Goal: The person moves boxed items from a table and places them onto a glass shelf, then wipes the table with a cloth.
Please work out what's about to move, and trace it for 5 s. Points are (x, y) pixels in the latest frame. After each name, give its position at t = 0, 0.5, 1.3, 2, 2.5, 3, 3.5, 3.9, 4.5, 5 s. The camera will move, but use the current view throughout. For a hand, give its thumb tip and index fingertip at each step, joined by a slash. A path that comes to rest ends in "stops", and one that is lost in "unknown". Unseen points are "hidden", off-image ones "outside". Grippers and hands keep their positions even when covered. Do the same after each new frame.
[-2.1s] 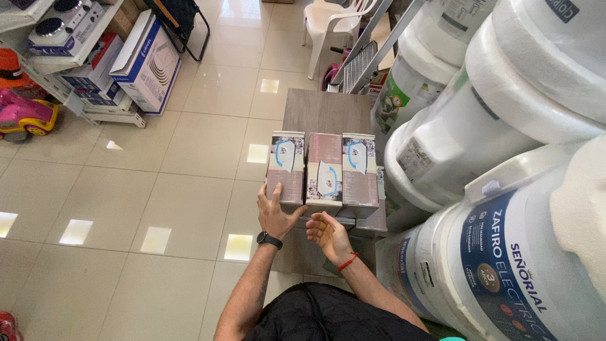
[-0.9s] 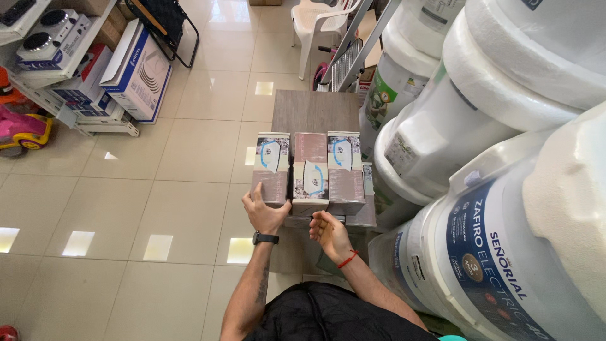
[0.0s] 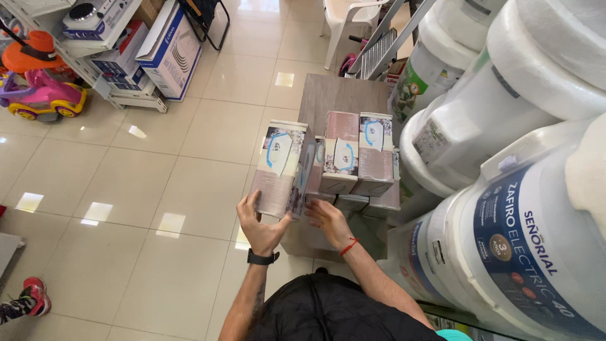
pink and cream steam iron box: (282, 169) (305, 202) (415, 320) outside outside outside outside stops
left hand: (289, 212)/(258, 190) (287, 260)/(263, 220) outside/(354, 275) outside outside outside outside outside outside outside
right hand: (318, 200)/(309, 198) (333, 213)/(317, 199) (438, 335)/(427, 295) outside outside outside outside outside outside/(421, 340) (377, 318)/(370, 294)

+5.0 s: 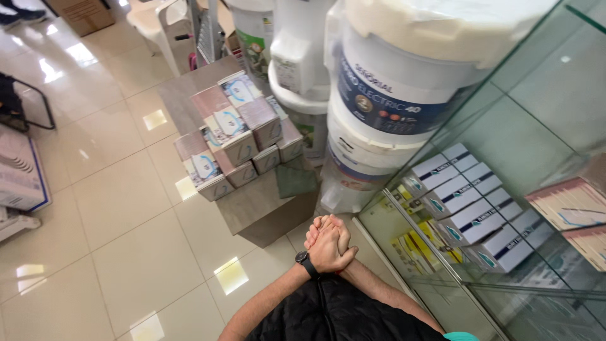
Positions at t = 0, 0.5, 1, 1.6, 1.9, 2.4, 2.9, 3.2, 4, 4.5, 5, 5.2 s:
pink and cream steam iron box: (224, 123) (224, 123) (224, 123) (224, 123) (224, 123) (225, 126) (223, 132) (220, 137) (213, 142) (214, 172) (266, 194) (303, 195)
left hand: (360, 250)/(341, 230) (318, 236)/(307, 227) (299, 196)/(280, 175) (242, 162)/(215, 156) (246, 157)/(216, 149) (251, 152)/(220, 145) (254, 157)/(217, 149) (253, 165)/(211, 153) (243, 169)/(204, 160) (240, 204)/(197, 195) (273, 246)/(236, 213) (297, 249)/(253, 212)
right hand: (323, 219)/(311, 210) (276, 220)/(271, 211) (259, 187)/(258, 178) (260, 149)/(256, 145) (259, 156)/(259, 142) (258, 154)/(258, 142) (251, 160)/(249, 151) (246, 163)/(244, 161) (251, 168)/(250, 172) (242, 182)/(248, 187) (300, 193)/(279, 186) (326, 197)/(305, 186)

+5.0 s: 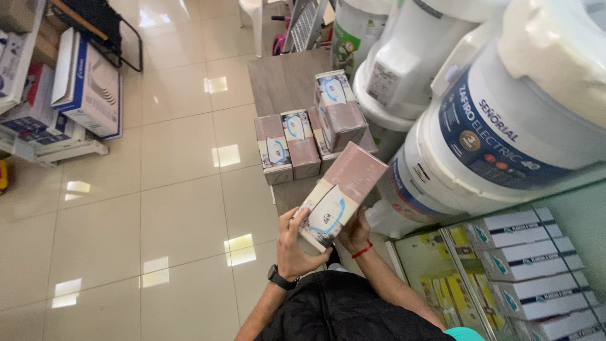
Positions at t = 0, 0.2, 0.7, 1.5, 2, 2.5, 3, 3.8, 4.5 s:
pink and cream steam iron box: (339, 197) (378, 211) (463, 253) outside outside outside outside stops
left hand: (332, 249)/(308, 207) (356, 261)/(327, 211) (411, 292)/(401, 231) (540, 327)/(540, 251) (602, 278)/outside outside outside (445, 295)/(432, 287) (392, 254)/(389, 252)
right hand: (365, 204)/(343, 189) (391, 217)/(369, 198) (477, 270)/(457, 242) (575, 305)/(553, 283) (551, 326)/(529, 305) (544, 333)/(526, 317) (580, 323)/(549, 325) (428, 251)/(417, 253) (363, 224)/(359, 221)

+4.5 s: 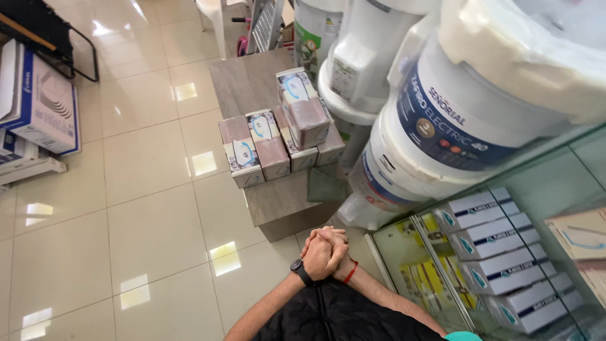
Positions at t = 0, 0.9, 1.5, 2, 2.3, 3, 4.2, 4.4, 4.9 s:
pink and cream steam iron box: (303, 106) (303, 106) (291, 114) (288, 117) (285, 120) (302, 145) (429, 231) (455, 227) (510, 195)
left hand: (348, 245)/(347, 244) (313, 165)/(286, 149) (316, 152)/(272, 133) (305, 151)/(265, 133) (301, 149)/(260, 135) (308, 188)/(263, 163) (390, 271)/(366, 218) (416, 272)/(395, 217) (483, 248)/(459, 192)
right hand: (320, 219)/(317, 216) (334, 133)/(332, 129) (316, 137)/(307, 141) (311, 140)/(304, 145) (307, 140)/(303, 145) (330, 143)/(313, 142) (452, 243)/(439, 225) (476, 246)/(461, 225) (492, 236)/(493, 234)

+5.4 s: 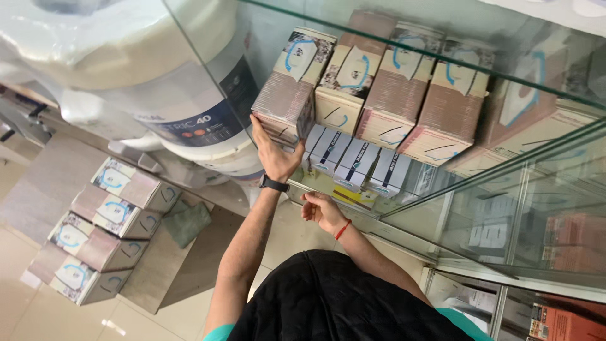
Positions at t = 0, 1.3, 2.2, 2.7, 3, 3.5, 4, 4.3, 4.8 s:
pink and cream steam iron box: (292, 85) (316, 66) stops
left hand: (303, 139)/(249, 112) (306, 229)/(287, 198) (189, 310)/(153, 277) (158, 300)/(140, 282) (131, 282)/(108, 288) (115, 261)/(73, 275) (122, 258)/(79, 272) (127, 262)/(78, 271) (124, 276)/(85, 272)
right hand: (305, 193)/(301, 196) (254, 212)/(243, 226) (141, 307)/(145, 316) (127, 313)/(140, 314) (124, 276)/(129, 283) (125, 254)/(131, 261) (125, 240)/(127, 247) (124, 241)/(126, 248) (127, 244)/(131, 250)

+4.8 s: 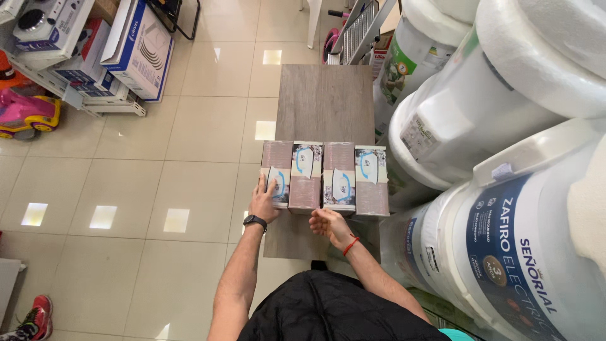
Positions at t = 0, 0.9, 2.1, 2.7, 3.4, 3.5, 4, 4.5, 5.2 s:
pink and cream steam iron box: (276, 173) (271, 180) (273, 263) outside outside outside outside outside outside
left hand: (284, 209)/(276, 177) (286, 215)/(268, 192) (265, 302)/(246, 264) outside/(368, 340) outside outside outside outside outside
right hand: (317, 208)/(311, 213) (318, 217)/(314, 222) (312, 271)/(315, 268) outside outside outside outside outside outside

